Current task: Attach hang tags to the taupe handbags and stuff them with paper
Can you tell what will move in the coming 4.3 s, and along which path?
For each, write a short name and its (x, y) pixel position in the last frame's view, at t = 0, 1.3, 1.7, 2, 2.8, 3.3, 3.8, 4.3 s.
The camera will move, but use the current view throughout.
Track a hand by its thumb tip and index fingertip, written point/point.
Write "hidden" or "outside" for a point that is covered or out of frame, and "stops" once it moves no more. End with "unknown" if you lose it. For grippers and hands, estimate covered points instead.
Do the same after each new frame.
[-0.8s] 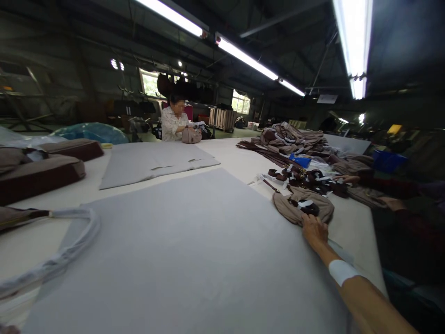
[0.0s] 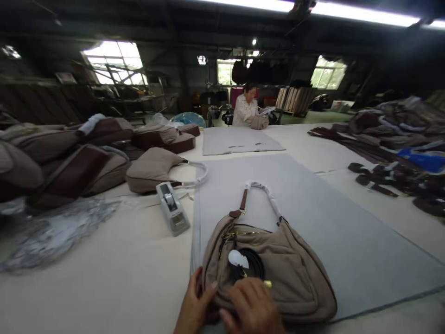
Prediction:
taupe handbag with coiled dark strap: (268, 271) outside outside outside outside outside outside hidden
sheet of gray stuffing paper: (299, 218) (299, 218) (299, 218) (299, 218) (266, 233) (271, 224) (270, 249) (260, 247)
left hand: (213, 274)/(204, 264) outside outside outside outside/(217, 300) (264, 316)/(253, 278) (211, 276)/(211, 265) (220, 262)/(218, 260)
right hand: (229, 299)/(230, 287) (193, 262)/(201, 238) (172, 277)/(166, 273) (152, 257)/(142, 245) (262, 305)/(267, 309) (247, 253)/(245, 241) (264, 271)/(265, 260) (288, 248)/(278, 228)

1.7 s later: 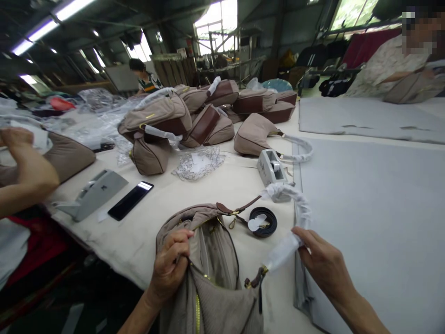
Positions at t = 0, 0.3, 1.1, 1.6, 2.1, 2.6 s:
taupe handbag with coiled dark strap: (207, 278) (203, 258) (199, 248) (199, 248) (199, 248) hidden
sheet of gray stuffing paper: (379, 227) (379, 227) outside outside outside outside
left hand: (187, 247)/(191, 257) (189, 232)/(192, 235) outside/(354, 292) outside/(424, 309) (336, 262)/(329, 250) (366, 259)/(343, 251)
right hand: (300, 239)/(289, 230) (274, 211)/(264, 196) outside (401, 271)/(391, 254) outside outside

